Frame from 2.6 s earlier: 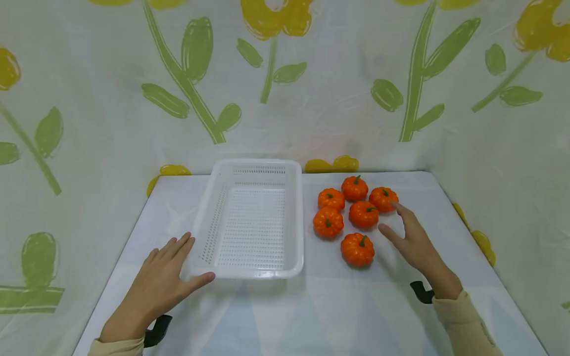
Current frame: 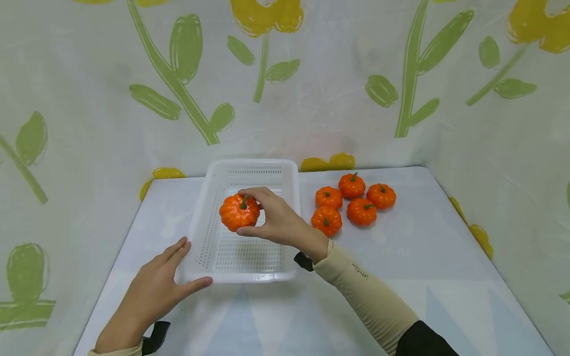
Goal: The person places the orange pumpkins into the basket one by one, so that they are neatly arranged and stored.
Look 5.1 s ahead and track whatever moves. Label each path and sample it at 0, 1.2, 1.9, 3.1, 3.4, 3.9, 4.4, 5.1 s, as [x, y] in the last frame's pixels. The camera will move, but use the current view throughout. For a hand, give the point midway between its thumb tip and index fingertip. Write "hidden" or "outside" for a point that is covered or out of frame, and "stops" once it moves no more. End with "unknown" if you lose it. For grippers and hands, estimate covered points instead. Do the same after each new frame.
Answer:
small orange pumpkin: [240, 213] [222, 253] [222, 251] stops
right hand: [236, 214] [217, 254] [218, 252] [274, 190] [309, 191] [324, 219] stops

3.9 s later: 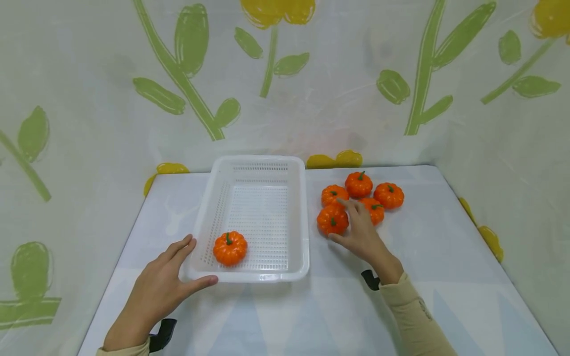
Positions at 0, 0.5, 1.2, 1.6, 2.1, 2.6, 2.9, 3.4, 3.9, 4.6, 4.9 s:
small orange pumpkin: [332, 220] [332, 221] [331, 221] [332, 221] [331, 210] [314, 200] [301, 200] [278, 212] [267, 237] [267, 250] [268, 251]
right hand: [331, 219] [332, 224] [330, 223] [331, 223] [330, 213] [313, 204] [299, 202] [276, 216] [262, 239] [263, 251] [262, 252]

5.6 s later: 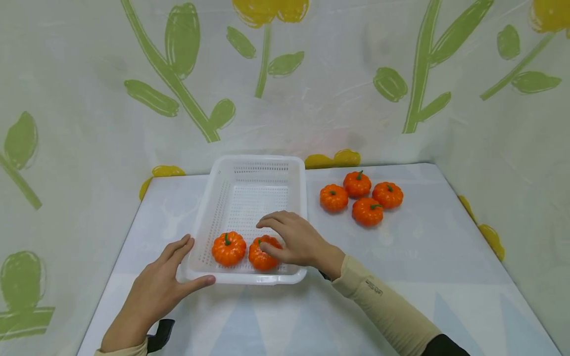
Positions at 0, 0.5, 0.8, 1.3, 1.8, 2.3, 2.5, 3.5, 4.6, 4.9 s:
small orange pumpkin: [367, 212] [367, 212] [367, 212] [367, 212] [368, 211] [368, 211] [368, 212] [349, 200] [263, 176] [251, 181]
right hand: [258, 237] [281, 228] [303, 217] [351, 204] [365, 204] [369, 208] [370, 210] [346, 199] [262, 177] [249, 180]

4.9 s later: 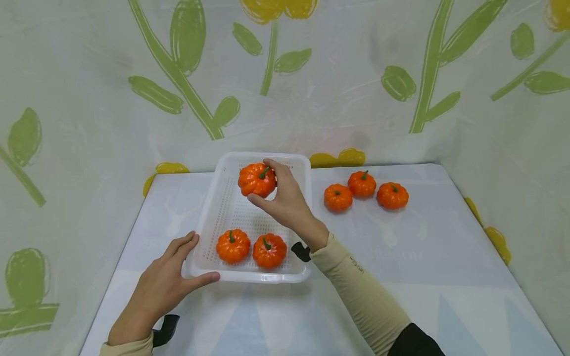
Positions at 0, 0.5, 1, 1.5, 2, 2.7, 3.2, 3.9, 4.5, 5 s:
small orange pumpkin: [256, 181] [243, 197] [232, 211] [236, 215] stops
right hand: [254, 179] [240, 197] [229, 211] [233, 215] [233, 216] [232, 205] [231, 199] [269, 176] [327, 186] [331, 196]

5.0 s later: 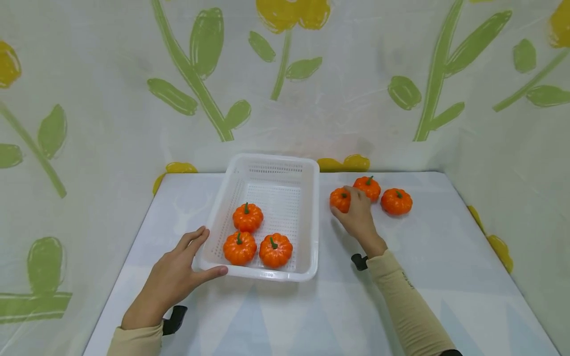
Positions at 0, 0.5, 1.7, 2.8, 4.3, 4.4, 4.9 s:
small orange pumpkin: [341, 200] [341, 201] [343, 202] [339, 192] [311, 190] [309, 191] [299, 195]
right hand: [337, 199] [339, 199] [342, 200] [337, 190] [308, 189] [306, 190] [295, 194]

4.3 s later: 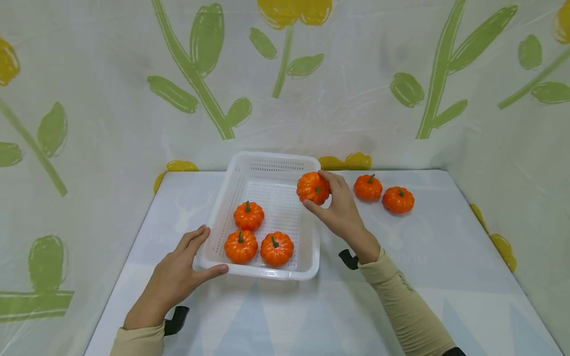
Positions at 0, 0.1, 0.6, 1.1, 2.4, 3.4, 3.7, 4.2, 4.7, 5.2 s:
small orange pumpkin: [313, 189] [311, 189] [301, 193] [292, 200] [286, 220] stops
right hand: [310, 188] [307, 189] [297, 193] [287, 201] [281, 219] [280, 217] [284, 209] [321, 199] [376, 192] [396, 195]

